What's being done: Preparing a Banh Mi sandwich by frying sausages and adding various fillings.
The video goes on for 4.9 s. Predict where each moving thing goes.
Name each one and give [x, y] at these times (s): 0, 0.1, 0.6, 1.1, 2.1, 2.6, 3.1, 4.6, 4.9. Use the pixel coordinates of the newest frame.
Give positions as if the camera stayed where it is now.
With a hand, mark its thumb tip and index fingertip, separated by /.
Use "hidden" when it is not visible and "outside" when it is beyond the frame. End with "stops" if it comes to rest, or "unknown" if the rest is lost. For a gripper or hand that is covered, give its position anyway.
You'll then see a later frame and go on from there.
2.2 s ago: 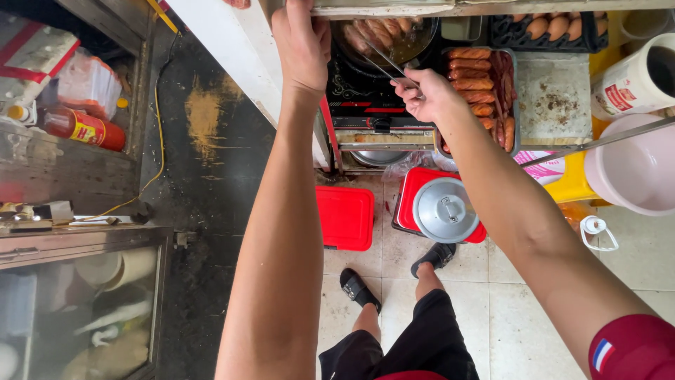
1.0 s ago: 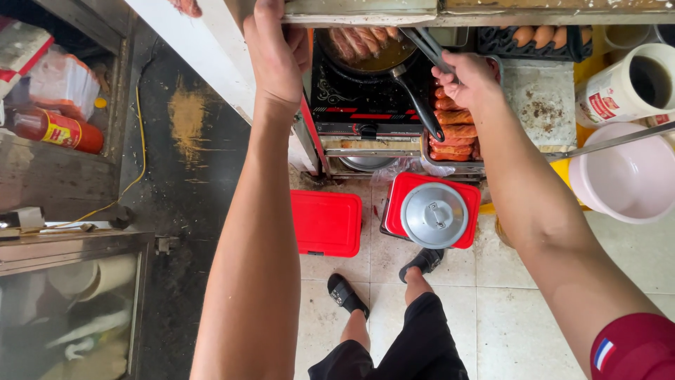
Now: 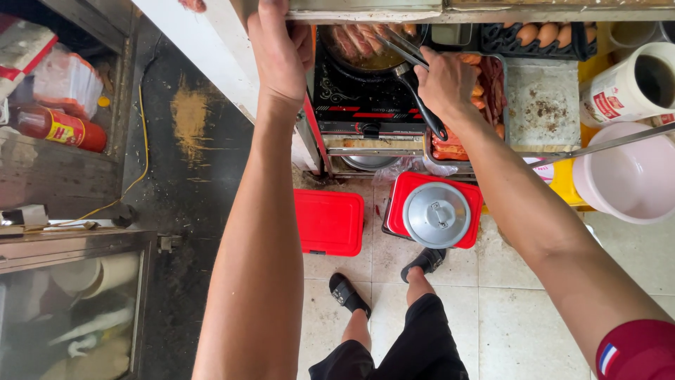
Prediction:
metal tongs: [405, 50] [401, 52] [396, 59] [387, 61] [382, 63] [390, 59] [404, 44] [389, 38] [387, 33]
golden fried sausage: [382, 31] [382, 31] [382, 31] [382, 31] [382, 31] [382, 31] [382, 31] [369, 39] [368, 39]
right hand: [419, 69]/[426, 47] [417, 72]/[423, 51] [412, 77]/[417, 56] [411, 75]/[411, 71] [395, 84]/[397, 61] [402, 80]/[409, 56] [415, 65]/[423, 44] [405, 50]/[409, 31] [400, 41]/[408, 22]

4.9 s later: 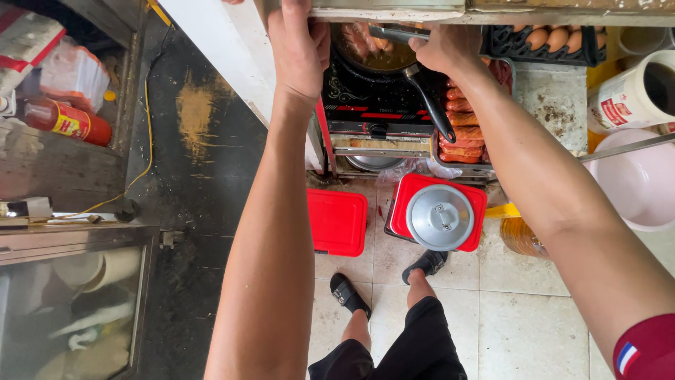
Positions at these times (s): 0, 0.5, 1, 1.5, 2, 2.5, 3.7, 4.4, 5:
metal tongs: [399, 34] [393, 30] [427, 30] [523, 65] [513, 72] [485, 40] [429, 51] [422, 31] [418, 33]
golden fried sausage: [380, 39] [380, 40] [386, 38] [482, 61] [480, 79] [473, 79] stops
golden fried sausage: [409, 30] [409, 30] [409, 30] [409, 30] [409, 30] [409, 30] [409, 30] [399, 37] [388, 37]
right hand: [411, 42]/[420, 23] [407, 28]/[422, 15] [431, 31]/[443, 19] [540, 76]/[539, 58] [534, 78]/[530, 58] [502, 58]/[509, 39] [449, 56]/[441, 68] [434, 39]/[445, 23] [434, 42]/[440, 24]

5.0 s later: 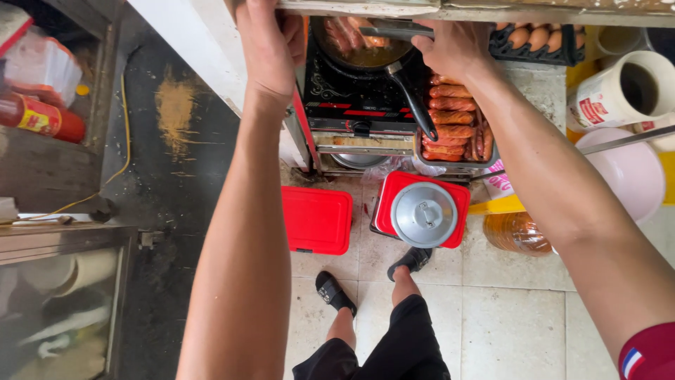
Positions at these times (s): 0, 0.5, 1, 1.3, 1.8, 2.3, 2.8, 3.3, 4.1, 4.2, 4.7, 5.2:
metal tongs: [399, 30] [507, 57] [508, 55] [506, 53] [419, 47] [375, 54] [386, 64] [371, 63] [374, 67] [375, 62] [396, 51] [390, 49]
golden fried sausage: [369, 33] [458, 56] [458, 60] [458, 66] stops
left hand: outside/[273, 38] outside/[269, 41] outside/[268, 44] outside/[267, 45] outside/[268, 41] outside/[274, 37] outside/[272, 34] outside/[273, 37] outside/[276, 29] outside/[275, 34] outside/[273, 37] outside/[284, 27]
right hand: [415, 39]/[421, 21] [531, 69]/[532, 52] [531, 64]/[527, 44] [528, 64]/[525, 44] [433, 64]/[440, 45] [388, 72]/[396, 57] [410, 71]/[402, 81] [382, 77]/[391, 59] [396, 70]/[382, 85] [399, 63]/[386, 83] [412, 70]/[419, 50] [404, 71]/[413, 51]

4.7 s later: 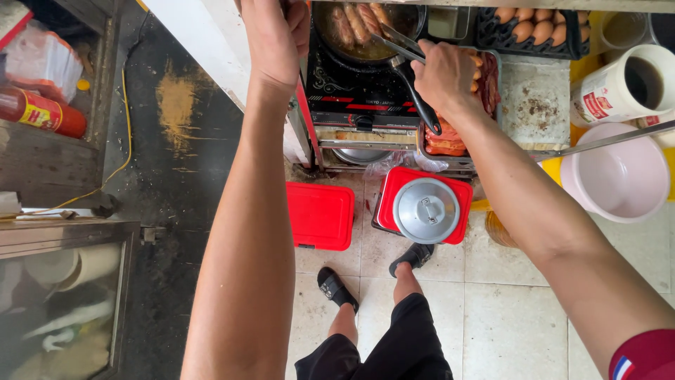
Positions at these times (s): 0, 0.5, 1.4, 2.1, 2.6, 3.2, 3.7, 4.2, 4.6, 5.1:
metal tongs: [399, 44] [392, 42] [414, 25] [390, 21] [387, 17] [505, 65] [519, 112] [426, 43] [381, 45] [385, 53]
golden fried sausage: [382, 18] [385, 17] [386, 20] [364, 22] [366, 22] [447, 66] [466, 114] stops
left hand: outside/[273, 28] outside/[285, 17] outside/[284, 21] outside/[285, 22] outside/[283, 25] outside/[274, 34] outside/[267, 23] outside/[275, 27] stops
right hand: [414, 63]/[422, 43] [406, 65]/[415, 44] [428, 41]/[436, 27] [411, 32]/[417, 11] [406, 25]/[414, 8] [532, 81]/[527, 58] [547, 126]/[541, 102] [442, 62]/[447, 44] [393, 65]/[400, 47] [404, 61]/[401, 66]

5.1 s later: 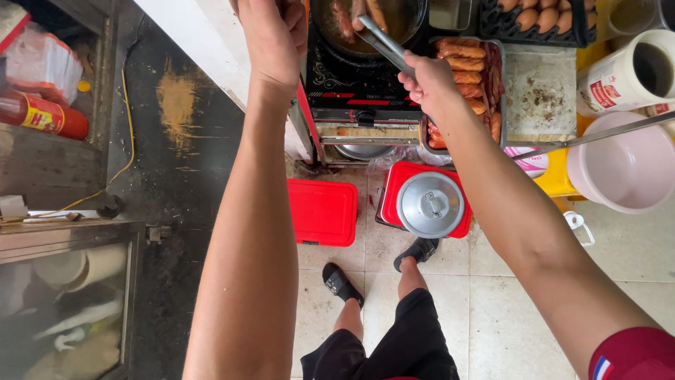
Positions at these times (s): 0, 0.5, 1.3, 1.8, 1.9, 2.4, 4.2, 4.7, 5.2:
metal tongs: [386, 47] [392, 38] [384, 49] [371, 46] [371, 45] [377, 52] [385, 6] [482, 33] [528, 86]
browned fried sausage: [376, 14] [376, 14] [376, 14] [376, 14] [376, 14] [376, 14] [368, 8] [423, 26] [466, 95]
right hand: [406, 54]/[404, 60] [402, 52]/[399, 60] [404, 57]/[397, 66] [381, 64]/[390, 44] [380, 66]/[390, 42] [396, 55]/[392, 67] [405, 15]/[412, 0] [506, 49]/[506, 26] [553, 100]/[549, 74]

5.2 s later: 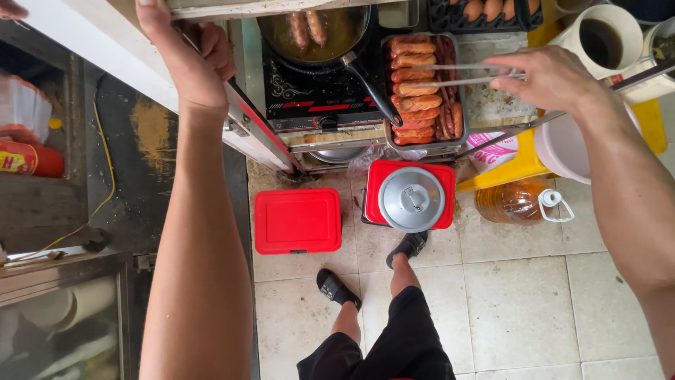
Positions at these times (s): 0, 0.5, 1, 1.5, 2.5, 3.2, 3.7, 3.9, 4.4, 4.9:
metal tongs: [466, 75] [355, 40] [309, 51] [312, 57] [317, 53] [333, 46] [336, 40] [325, 53] [309, 56] [322, 50]
dark reddish sausage: [298, 31] [298, 31] [286, 30] [290, 30] [278, 27] [269, 38] [269, 38] [269, 38] [262, 37] [278, 34]
left hand: outside/[193, 54] outside/[196, 53] outside/[197, 50] outside/[199, 53] outside/[199, 50] outside/[201, 53] [161, 0]/[202, 55] outside/[207, 53] stops
right hand: [491, 86]/[484, 62] [376, 55]/[383, 42] [324, 70]/[332, 55] [324, 75]/[335, 63] [330, 68]/[334, 59] [345, 63]/[351, 57] [349, 63]/[356, 51] [339, 72]/[343, 51] [326, 81]/[325, 55] [335, 76]/[339, 51]

